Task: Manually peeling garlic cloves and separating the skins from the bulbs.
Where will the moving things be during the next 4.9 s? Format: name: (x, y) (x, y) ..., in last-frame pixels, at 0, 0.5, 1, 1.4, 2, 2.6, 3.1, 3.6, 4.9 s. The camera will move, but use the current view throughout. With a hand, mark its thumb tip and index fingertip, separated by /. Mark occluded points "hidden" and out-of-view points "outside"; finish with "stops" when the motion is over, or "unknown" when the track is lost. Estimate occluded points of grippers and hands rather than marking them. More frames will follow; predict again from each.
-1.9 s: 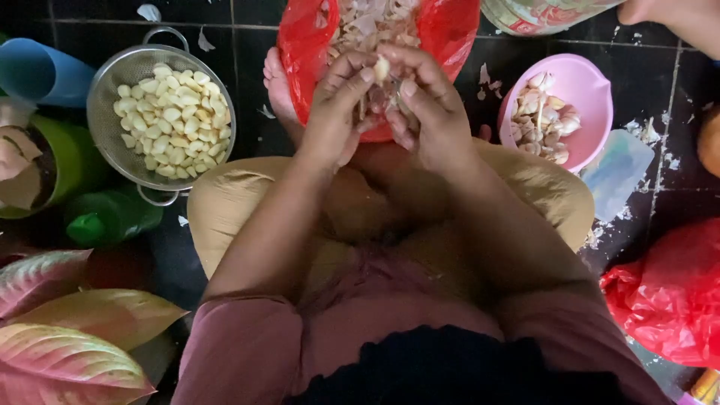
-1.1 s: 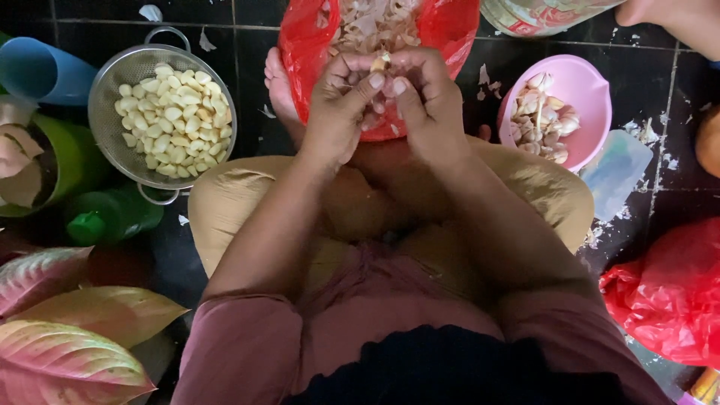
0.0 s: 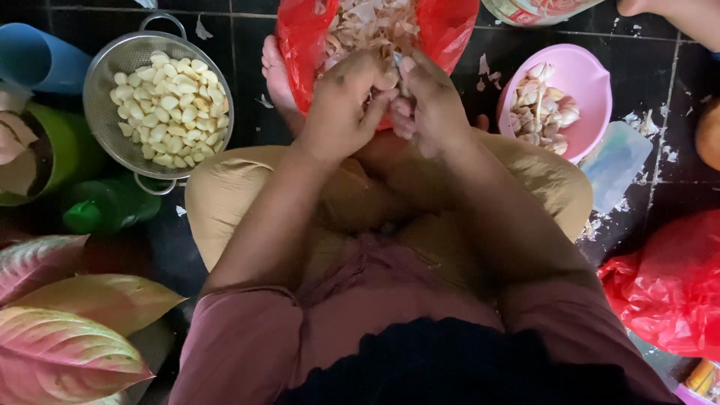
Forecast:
garlic clove: (388, 77) (389, 73) (381, 64) (381, 63) (377, 70) (383, 73) (360, 61) (357, 62) (379, 81)
left hand: (389, 95)/(383, 87) (381, 88)/(380, 57) (381, 73)/(379, 59) (379, 74)/(377, 51) (377, 77)/(381, 53) (373, 82)/(382, 61) (352, 62)/(357, 45) (352, 60)/(355, 43) (374, 76)/(374, 64)
right hand: (407, 65)/(394, 58) (411, 61)/(398, 48) (395, 76)/(395, 53) (401, 72)/(394, 56) (404, 73)/(402, 67) (435, 52)/(433, 51) (381, 88)/(377, 70) (378, 95)/(375, 61) (395, 82)/(391, 52)

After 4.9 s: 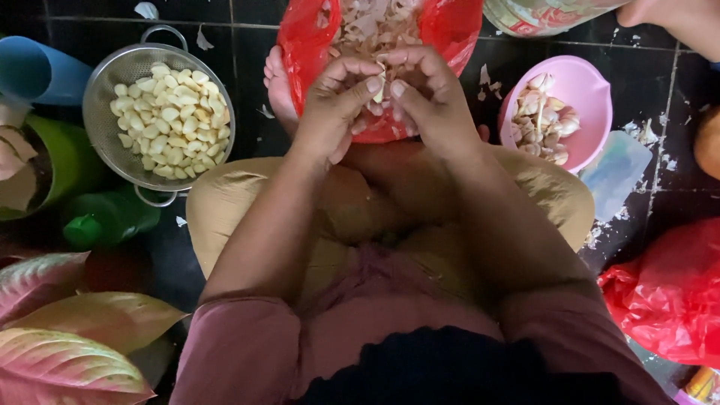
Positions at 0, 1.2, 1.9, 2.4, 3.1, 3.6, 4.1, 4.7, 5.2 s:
small knife with wooden handle: hidden hidden (432, 68) (415, 75) hidden hidden hidden hidden (418, 79)
garlic clove: hidden hidden hidden (358, 74) (370, 65) (377, 74) (384, 85) (384, 79) (382, 90)
left hand: (373, 83)/(372, 71) (382, 89)/(377, 76) (198, 67)/(175, 30) (354, 88)/(344, 45) (349, 72)/(347, 69) (377, 90)/(369, 72) (381, 100)/(380, 87) (376, 84)/(385, 68) (377, 99)/(382, 78)
right hand: (394, 89)/(390, 58) (394, 81)/(390, 73) (408, 62)/(415, 37) (396, 77)/(406, 43) (388, 85)/(383, 54) (395, 77)/(388, 61) (400, 73)/(389, 54) (395, 76)/(399, 78) (427, 58)/(417, 67)

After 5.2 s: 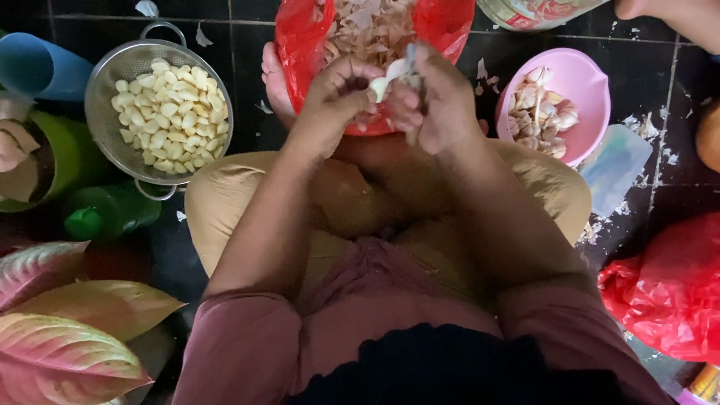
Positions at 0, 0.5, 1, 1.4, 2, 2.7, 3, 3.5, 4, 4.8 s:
garlic clove: (378, 88) (366, 69) (366, 65) (366, 64) (365, 68) (366, 72) (375, 81) (374, 74) (341, 67) (359, 64)
left hand: (373, 97)/(378, 75) (363, 82)/(356, 59) (364, 79)/(355, 60) (363, 83)/(358, 66) (356, 74)/(359, 52) (368, 88)/(362, 64) (369, 97)/(366, 73) (361, 78)/(361, 63) (331, 58)/(342, 40) (354, 76)/(355, 54)
right hand: (420, 54)/(411, 63) (385, 80)/(374, 60) (381, 77)/(375, 61) (383, 81)/(377, 67) (382, 76)/(376, 64) (381, 77)/(375, 58) (389, 70)/(386, 66) (390, 75)/(385, 61) (408, 71)/(408, 10) (385, 70)/(373, 55)

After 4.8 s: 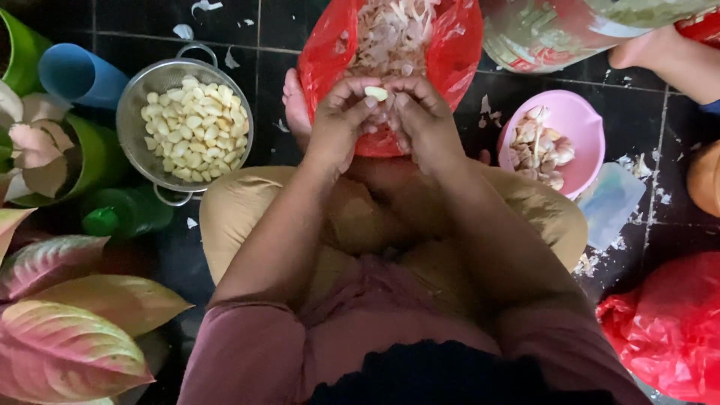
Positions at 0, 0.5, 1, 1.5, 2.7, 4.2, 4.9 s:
garlic clove: (376, 93) (377, 94) (382, 97) hidden (394, 55) hidden hidden
left hand: (371, 103)/(373, 84) (375, 104)/(375, 85) (380, 108)/(380, 90) (324, 92)/(320, 62) (389, 70)/(387, 49) (237, 138)/(223, 118) (405, 230)/(412, 224)
right hand: (400, 99)/(390, 86) (398, 99)/(393, 85) (400, 96)/(395, 85) (430, 72)/(427, 62) (426, 78)/(422, 58) (452, 402)/(440, 372) (420, 176)/(393, 176)

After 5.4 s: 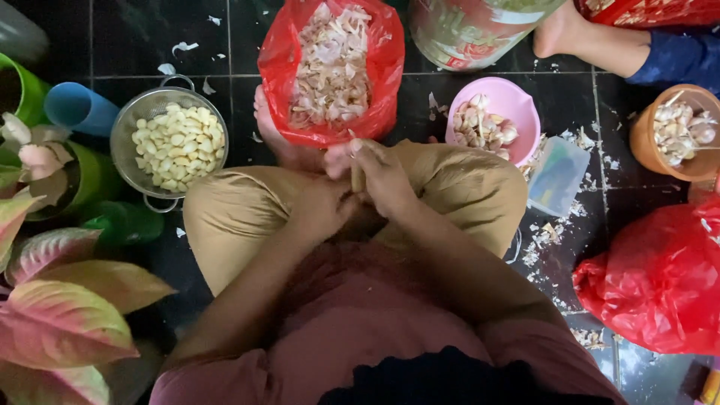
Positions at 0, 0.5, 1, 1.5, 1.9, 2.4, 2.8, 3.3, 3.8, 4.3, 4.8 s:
pink plastic bowl: (493, 123) (493, 123) (493, 123) (493, 123) (484, 124) (453, 108) (455, 118) stops
small knife with wooden handle: (357, 171) (303, 125) (300, 139) (285, 139) (293, 126) (288, 129) (287, 131) (289, 135) (330, 160) (297, 141) (295, 97)
left hand: (357, 198)/(351, 201) (318, 159)/(312, 166) (315, 159)/(316, 166) (304, 164)/(307, 166) (306, 156)/(308, 157) (308, 153)/(310, 154) (307, 156)/(306, 161) (308, 161)/(308, 160) (328, 179)/(322, 172) (319, 165)/(314, 158) (315, 125)/(315, 132)
right hand: (351, 143)/(335, 159) outside outside (489, 96)/(478, 83) (517, 141)/(523, 149) (488, 106)/(473, 100) (443, 96)/(444, 89) (460, 125)/(464, 85) (453, 134)/(467, 128) (462, 99)/(459, 89) (328, 102)/(328, 90)

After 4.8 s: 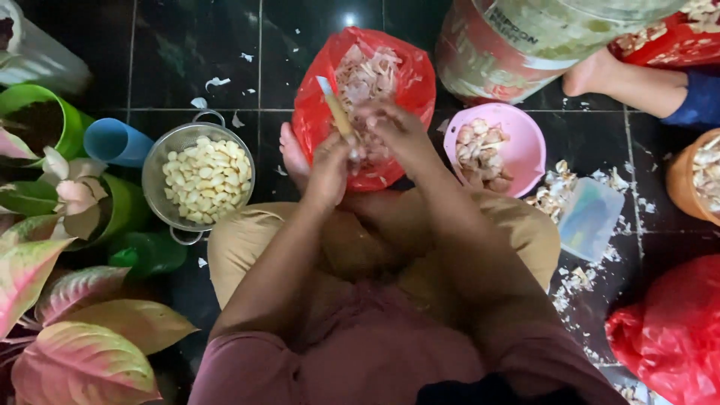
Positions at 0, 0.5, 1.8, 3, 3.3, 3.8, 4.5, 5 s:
small knife with wooden handle: (338, 113) (396, 119) hidden hidden hidden hidden hidden hidden
cluster of garlic cloves: (358, 149) (341, 147) (338, 137) (335, 150) (336, 151) (337, 153) stops
left hand: (354, 141)/(353, 148) (343, 151)/(336, 137) (349, 137)/(342, 129) (331, 125)/(338, 118) (334, 127)/(335, 128) (335, 129)/(332, 134) (338, 137)/(329, 143) (336, 136)/(330, 143)
right hand: (367, 118)/(366, 106) (395, 110)/(387, 100) (365, 129)/(354, 117) (352, 145)/(344, 121) (349, 145)/(343, 124) (348, 143)/(346, 127) stops

